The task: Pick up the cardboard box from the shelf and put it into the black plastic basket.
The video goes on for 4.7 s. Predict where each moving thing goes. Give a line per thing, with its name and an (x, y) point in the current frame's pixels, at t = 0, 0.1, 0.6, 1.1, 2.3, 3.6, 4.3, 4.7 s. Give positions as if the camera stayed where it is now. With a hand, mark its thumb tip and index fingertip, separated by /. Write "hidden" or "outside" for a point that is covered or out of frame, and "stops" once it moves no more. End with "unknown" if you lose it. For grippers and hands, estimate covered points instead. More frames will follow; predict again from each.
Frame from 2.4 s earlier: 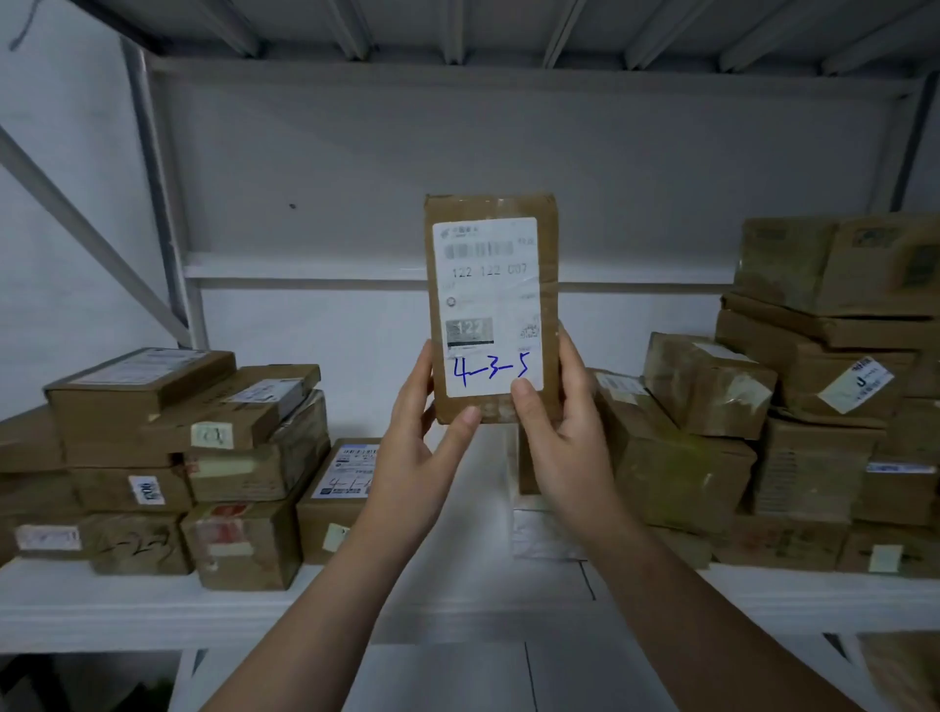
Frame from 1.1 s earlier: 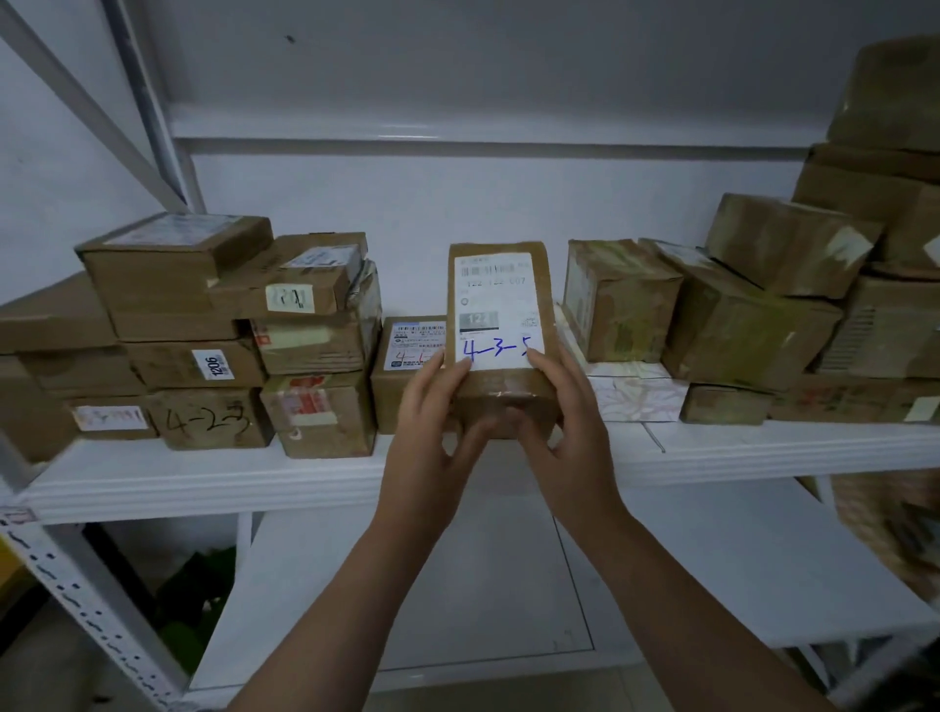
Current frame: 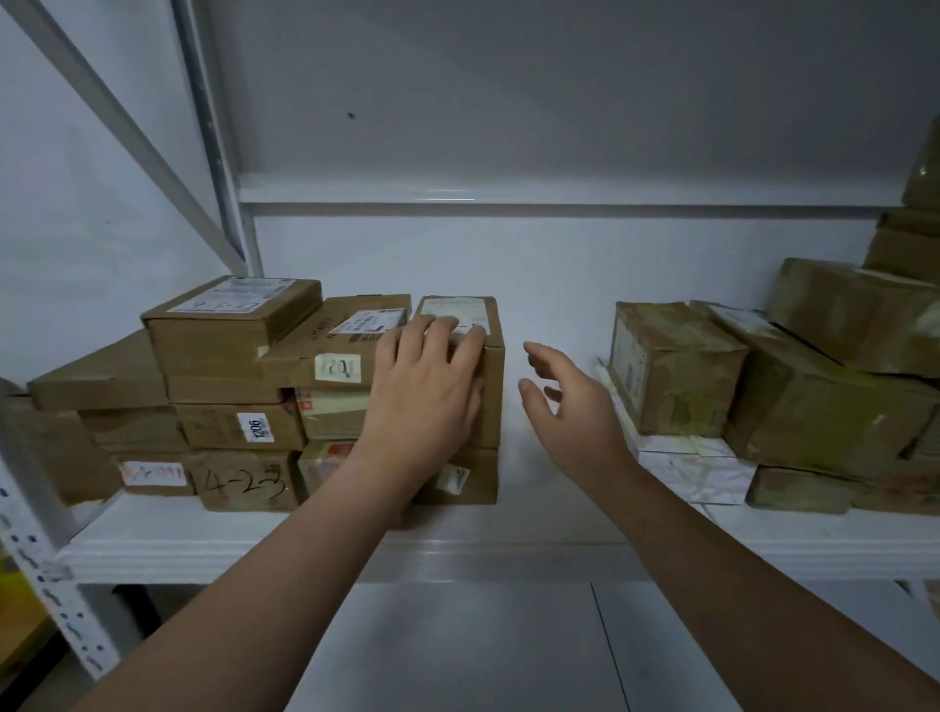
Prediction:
cardboard box marked 4-3-4 in red: (676, 367) (676, 367) (669, 359) (686, 286) (621, 333) (557, 438) (568, 463) (568, 463)
left hand: (469, 380)/(462, 337) (503, 380)/(496, 337) (613, 415)/(607, 379) (647, 328)/(609, 301) (574, 391)/(541, 336) (569, 488)/(572, 451) (892, 394)/(878, 334) (929, 331)/(899, 274)
right hand: (524, 380)/(524, 342) (570, 373)/(566, 347) (629, 354)/(675, 334) (748, 324)/(742, 293) (647, 394)/(645, 337) (638, 471)/(628, 431) outside outside

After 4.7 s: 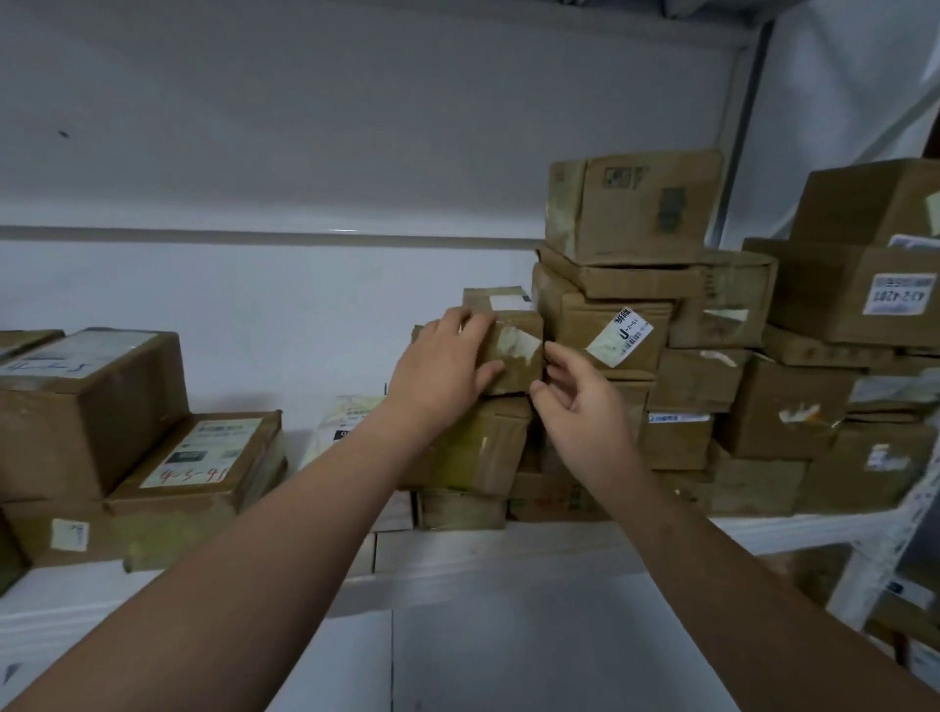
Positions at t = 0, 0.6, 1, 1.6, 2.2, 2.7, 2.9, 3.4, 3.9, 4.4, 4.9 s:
small cardboard box with 15H label: (502, 338) (452, 305) (385, 270) (288, 343) (82, 444) (141, 493) (173, 414) (183, 384) (186, 418) (171, 415) (166, 418)
large cardboard box with yellow tape and sticky note: (473, 433) (473, 433) (473, 433) (473, 433) (473, 433) (473, 433) (473, 433) (473, 433) (473, 433) (473, 433) (454, 410)
left hand: (502, 357)/(488, 305) (430, 282)/(406, 320) (387, 334)/(344, 307) (106, 359)/(125, 324) outside outside (71, 547)/(46, 441) (112, 458)/(142, 386) (131, 453)/(140, 416) (156, 446)/(164, 414) (368, 447)/(365, 395)
right hand: (534, 380)/(542, 338) (479, 360)/(459, 331) (409, 334)/(431, 313) (311, 364)/(370, 282) (119, 382)/(146, 399) (203, 414)/(235, 414) (141, 418)/(215, 414) (150, 413)/(165, 365) (162, 423)/(193, 399) (222, 446)/(226, 419) (454, 453)/(456, 420)

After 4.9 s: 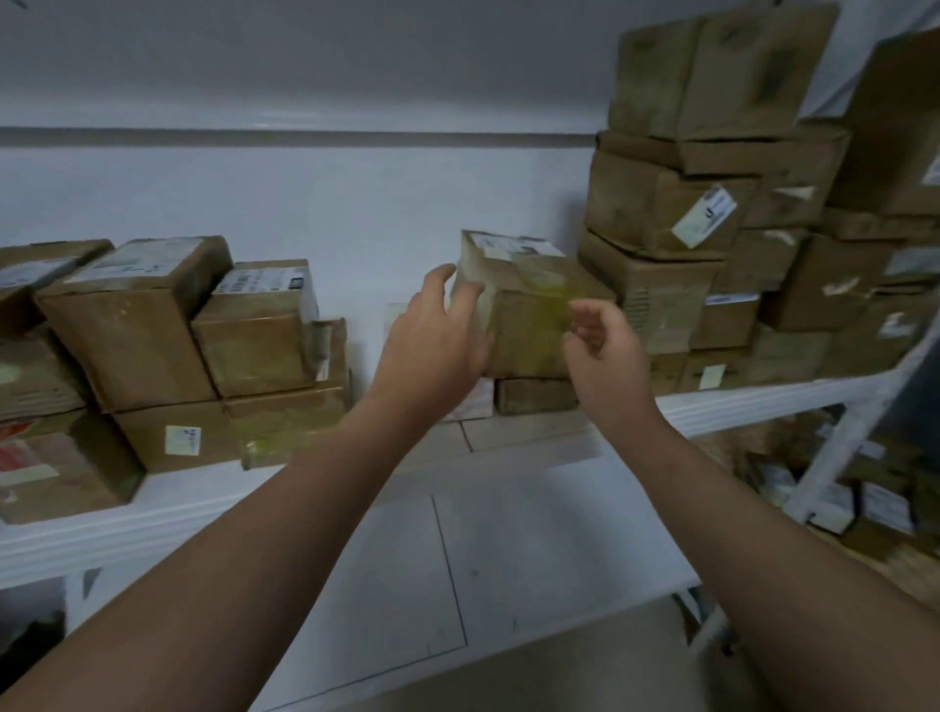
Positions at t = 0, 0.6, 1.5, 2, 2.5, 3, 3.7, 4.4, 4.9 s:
large cardboard box with yellow tape and sticky note: (529, 304) (542, 287) (491, 266) (426, 269) (413, 376) (448, 456) outside outside outside
left hand: (487, 331)/(473, 283) (555, 319)/(537, 309) (469, 350)/(407, 293) (277, 311)/(242, 239) (329, 404)/(138, 262) (367, 473)/(196, 345) outside/(881, 655) outside outside
right hand: (567, 331)/(563, 302) (607, 301)/(603, 316) (524, 369)/(546, 323) (556, 268)/(595, 228) (510, 444)/(606, 353) (563, 517)/(654, 456) outside outside unknown

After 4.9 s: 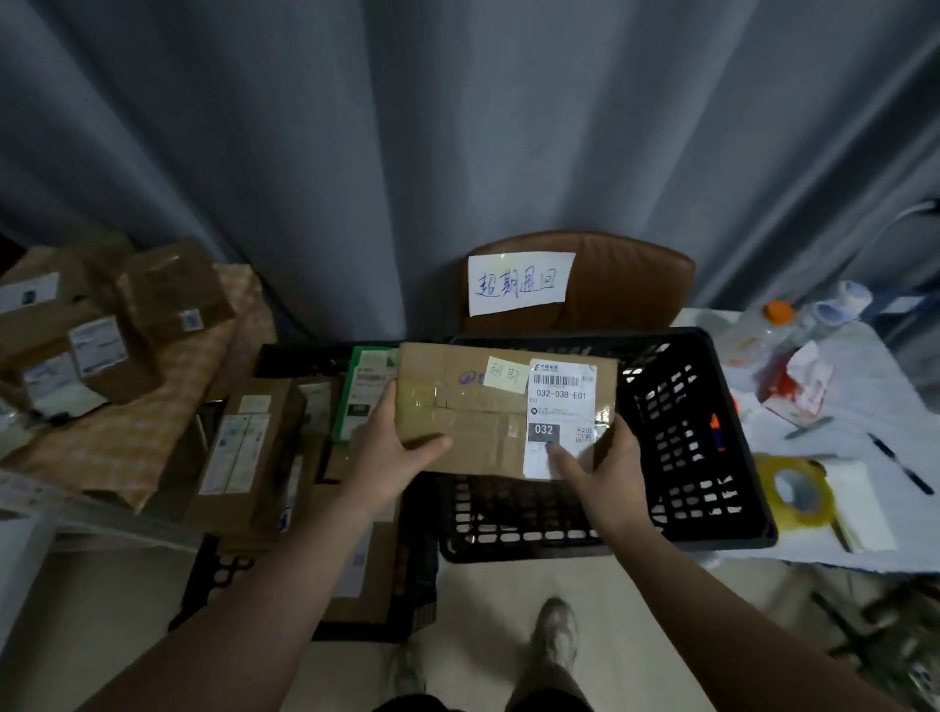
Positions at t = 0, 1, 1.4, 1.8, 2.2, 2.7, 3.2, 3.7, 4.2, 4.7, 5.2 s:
large cardboard box with yellow tape and sticky note: (505, 413) (521, 411) (515, 411) (517, 413) (529, 408) (531, 426) stops
left hand: (453, 439)/(405, 375) (492, 449)/(485, 408) (493, 478)/(499, 436) (491, 472)/(505, 433) (516, 437)/(515, 405) (318, 332)/(271, 278) unknown
right hand: (545, 445)/(587, 411) (564, 441)/(563, 400) (562, 437)/(567, 405) (567, 444)/(570, 412) (580, 432)/(573, 392) (411, 291)/(397, 253) unknown

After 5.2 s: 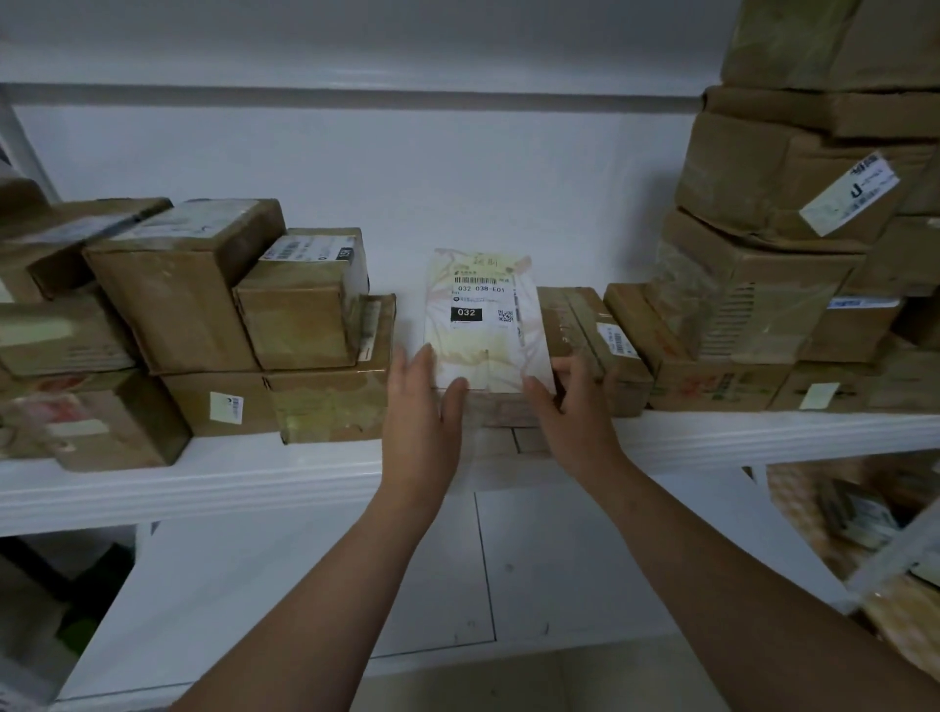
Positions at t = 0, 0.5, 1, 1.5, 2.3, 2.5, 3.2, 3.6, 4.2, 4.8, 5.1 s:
white patterned box: (486, 330) (503, 312) (523, 291) (513, 332) (582, 403) (698, 479) hidden hidden hidden hidden hidden
left hand: (455, 376)/(428, 340) (464, 361)/(432, 347) (472, 395)/(444, 328) (443, 349)/(433, 292) (539, 440)/(520, 368) (666, 527)/(632, 434) unknown
right hand: (520, 372)/(539, 372) (554, 402)/(580, 350) (578, 324)/(593, 302) (576, 353)/(589, 297) (648, 431)/(670, 382) (780, 522)/(799, 460) unknown

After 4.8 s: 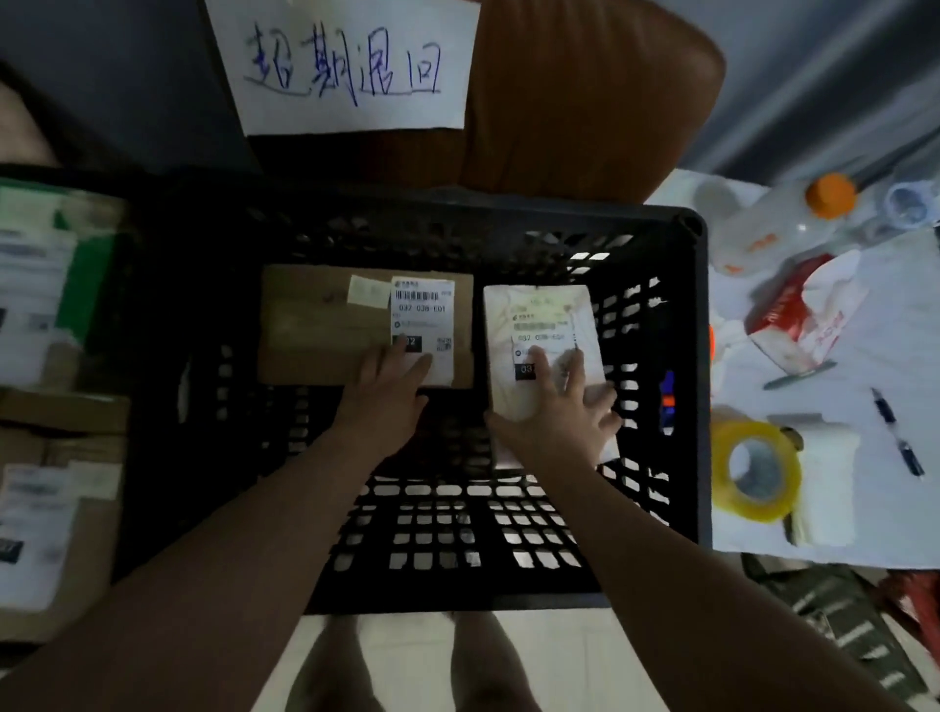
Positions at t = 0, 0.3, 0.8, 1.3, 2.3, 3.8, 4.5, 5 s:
left hand: (426, 390)/(427, 345) (434, 393)/(434, 340) (438, 393)/(430, 337) (73, 79)/outside unknown
right hand: (485, 413)/(538, 345) (493, 410)/(548, 352) (523, 396)/(550, 351) (336, 61)/outside unknown

